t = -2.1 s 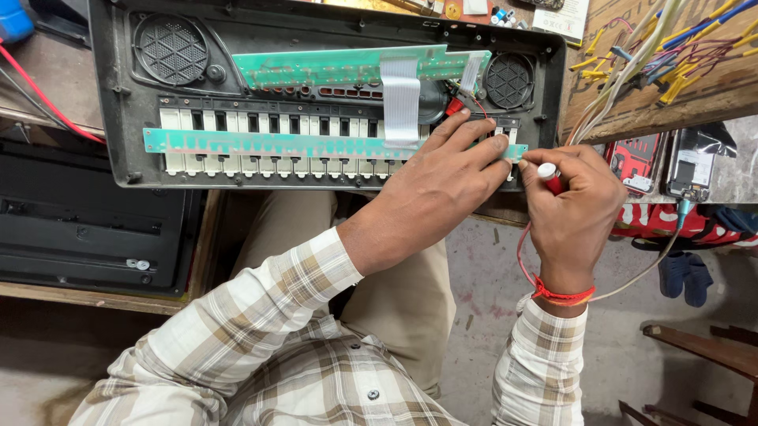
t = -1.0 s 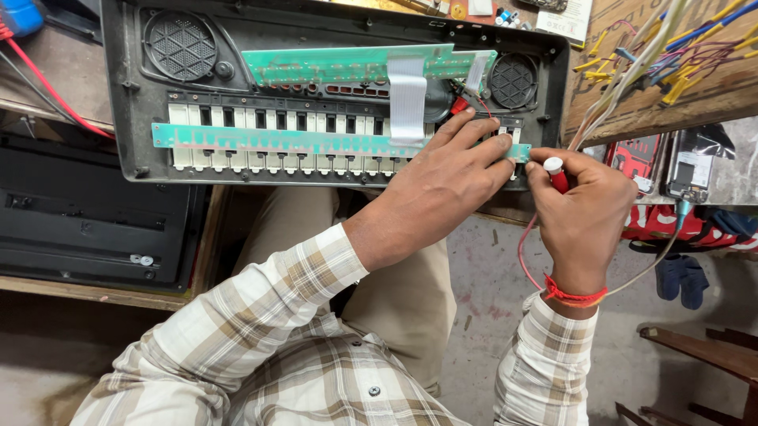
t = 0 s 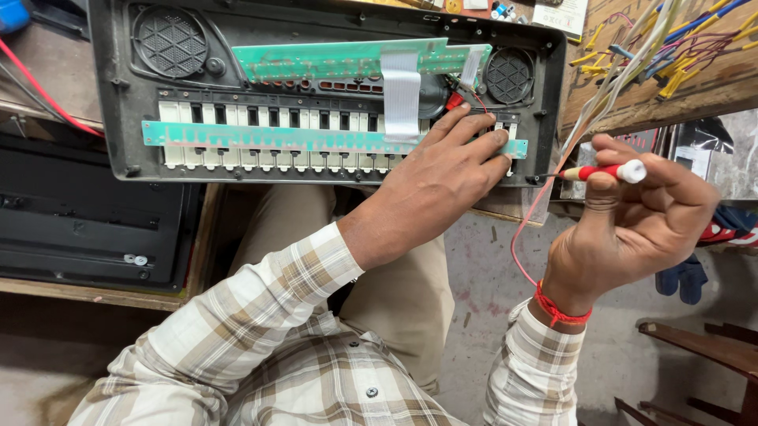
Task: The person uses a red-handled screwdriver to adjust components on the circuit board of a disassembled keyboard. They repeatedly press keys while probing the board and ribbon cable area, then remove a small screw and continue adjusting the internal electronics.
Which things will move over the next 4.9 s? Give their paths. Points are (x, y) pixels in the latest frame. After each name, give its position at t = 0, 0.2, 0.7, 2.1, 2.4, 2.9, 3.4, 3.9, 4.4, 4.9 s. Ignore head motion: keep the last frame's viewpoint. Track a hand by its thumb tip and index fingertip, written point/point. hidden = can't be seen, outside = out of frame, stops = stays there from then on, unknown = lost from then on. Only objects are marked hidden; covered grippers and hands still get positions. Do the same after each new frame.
red-handled screwdriver: (589, 173) (588, 172) (586, 171) (567, 148) (559, 149) (571, 149) (565, 146) (579, 146) (580, 150) (573, 142)
right hand: (602, 160)/(648, 167) (610, 163)/(652, 177) (603, 166)/(650, 193) (559, 146)/(605, 157) (549, 145)/(592, 153) (561, 142)/(607, 147) (557, 142)/(600, 152) (562, 137)/(624, 152) (559, 141)/(616, 154) (565, 133)/(617, 145)

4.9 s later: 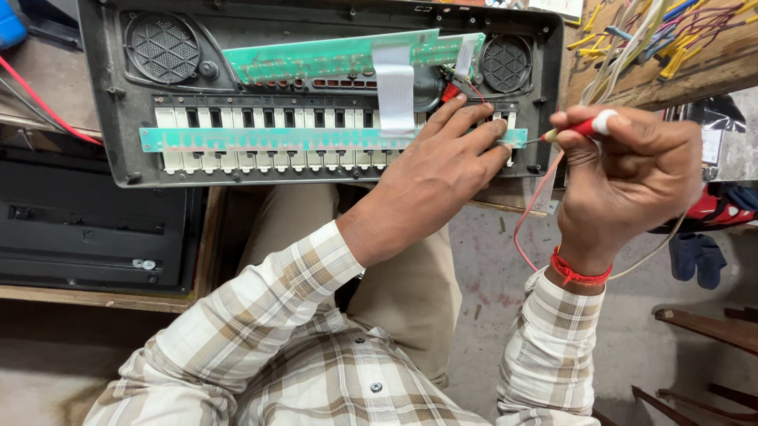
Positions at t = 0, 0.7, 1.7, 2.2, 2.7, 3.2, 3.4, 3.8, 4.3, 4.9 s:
red-handled screwdriver: (574, 129) (582, 126) (616, 104) (545, 56) (518, 61) (453, 60) (484, 45) (528, 46) (532, 52) (536, 80)
wide green circuit board with ribbon cable: (353, 57) (353, 57) (353, 57) (354, 54) (359, 113) (354, 122) (357, 121) (357, 77) (351, 58) (347, 61)
small round speaker: (426, 86) (426, 86) (426, 86) (426, 86) (426, 86) (417, 90) (445, 67) (506, 63) (493, 65) (496, 65)
left hand: (488, 169)/(503, 143) (491, 168)/(502, 144) (487, 172)/(512, 142) (434, 46)/(427, 14) (409, 131)/(410, 129) (392, 151)/(398, 154) (398, 151)/(399, 152) (416, 84)/(411, 81) (422, 33)/(415, 32) (440, 80)/(444, 63)
right hand: (566, 120)/(619, 130) (569, 110)/(626, 129) (616, 86)/(658, 100) (511, 48)/(516, 31) (478, 62)/(479, 48) (420, 87)/(435, 70) (456, 67)/(472, 61) (524, 53)/(544, 52) (492, 39)/(538, 44) (508, 77)/(521, 47)

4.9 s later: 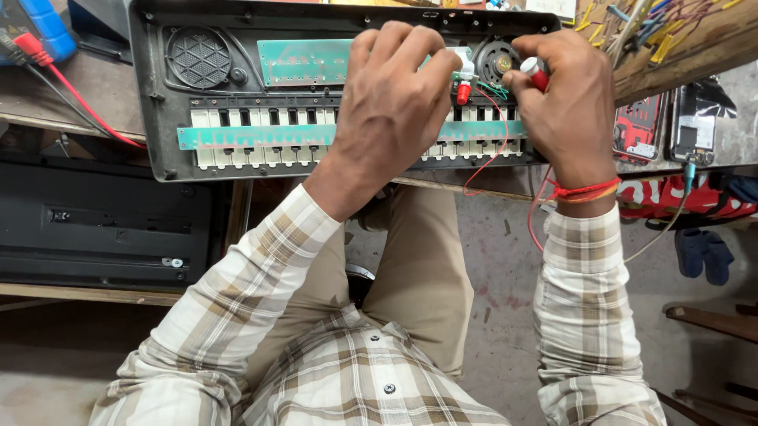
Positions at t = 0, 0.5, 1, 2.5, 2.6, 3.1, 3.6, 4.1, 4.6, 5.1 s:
red-handled screwdriver: (537, 76) (535, 72) (541, 59) (539, 52) (538, 52) (539, 48) (569, 41) (551, 52) (542, 55) (552, 50)
small round speaker: (499, 63) (499, 61) (510, 58) (507, 55) (506, 55) (506, 55) (528, 51) (509, 56) (504, 57) (511, 55)
left hand: (448, 78)/(451, 61) (445, 88)/(450, 54) (450, 83)/(452, 57) (444, 99)/(443, 68) stops
right hand: (510, 75)/(521, 46) (508, 70)/(520, 61) (520, 54)/(541, 60) (514, 51)/(533, 51) (510, 50)/(535, 53) (510, 48)/(532, 47) (535, 43)/(559, 44) (526, 58)/(538, 46) (517, 62)/(530, 42) (523, 54)/(543, 46)

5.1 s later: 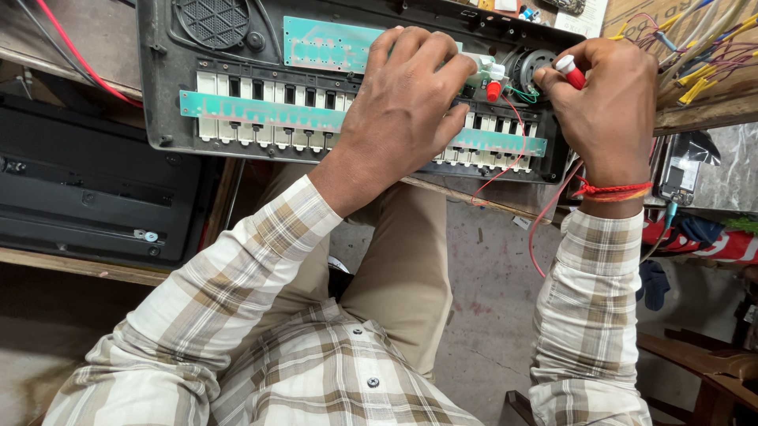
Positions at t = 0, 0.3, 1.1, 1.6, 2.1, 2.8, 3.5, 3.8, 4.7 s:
right hand: (543, 72)/(563, 68) (540, 63)/(565, 66) (537, 51)/(563, 72) (539, 56)/(563, 77) (548, 67)/(552, 46) (544, 79)/(554, 67) (541, 77)/(550, 54) (550, 71)/(555, 52) (541, 77)/(551, 57)

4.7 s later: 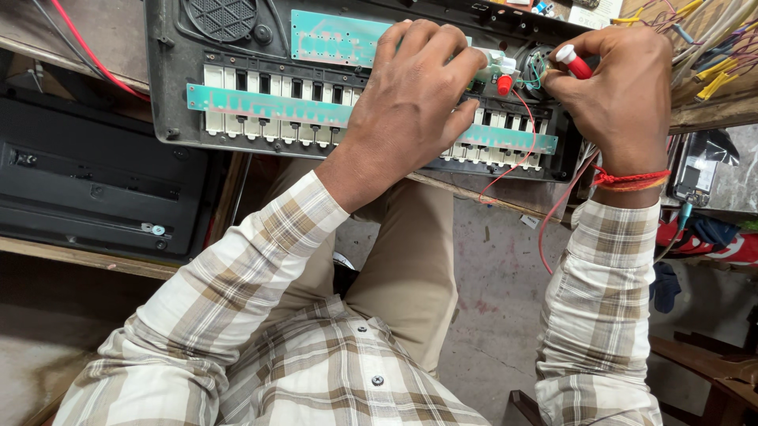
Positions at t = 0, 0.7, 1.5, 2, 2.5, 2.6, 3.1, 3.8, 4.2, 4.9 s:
red-handled screwdriver: (576, 64) (573, 65) (668, 193) (585, 154) (553, 192) (507, 202) (187, 211) (184, 200) (202, 195) (207, 174)
wide green circuit board with ribbon cable: (390, 45) (389, 44) (392, 43) (410, 38) stops
small screw with metal washer: (159, 231) (159, 231) (159, 231) (159, 231) (159, 231) (159, 231) (160, 227) (156, 224) (158, 217) (161, 204)
small screw with metal washer: (148, 227) (148, 227) (148, 227) (148, 227) (148, 227) (148, 227) (150, 222) hidden hidden (161, 207)
left hand: (472, 103)/(479, 60) (470, 103)/(477, 61) (473, 124)/(481, 83) (471, 135)/(479, 100) (419, 172)/(415, 156) (335, 174)/(329, 162) (140, 219)/(131, 216) (177, 223)/(161, 215) (185, 217)/(169, 228) (160, 204)/(160, 203)
right hand: (554, 73)/(564, 52) (548, 78)/(560, 49) outside/(701, 146) (571, 155)/(600, 105) (542, 146)/(553, 131) (494, 177)/(498, 154) (194, 232)/(162, 218) (203, 223)/(162, 213) (216, 224)/(174, 207) (176, 205)/(171, 184)

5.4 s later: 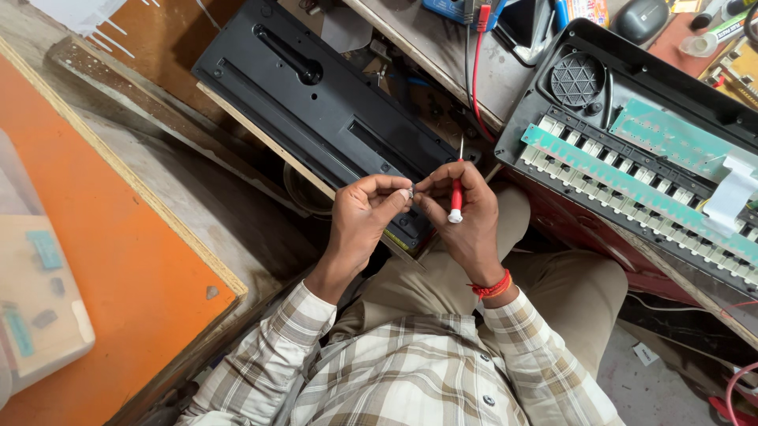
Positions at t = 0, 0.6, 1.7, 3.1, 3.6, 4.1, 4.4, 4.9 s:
red-handled screwdriver: (457, 187) (459, 190) (457, 190) (488, 207) outside outside outside outside
small screw with metal washer: (416, 193) (416, 193) (415, 191) (444, 206) outside hidden hidden hidden
left hand: (404, 192)/(410, 186) (405, 190)/(411, 183) (406, 190)/(410, 179) (427, 213)/(426, 198) (705, 215)/(726, 204) (702, 202)/(716, 195) stops
right hand: (418, 197)/(433, 180) (418, 198)/(432, 183) (419, 196)/(433, 186) (442, 217)/(458, 200) outside outside outside outside

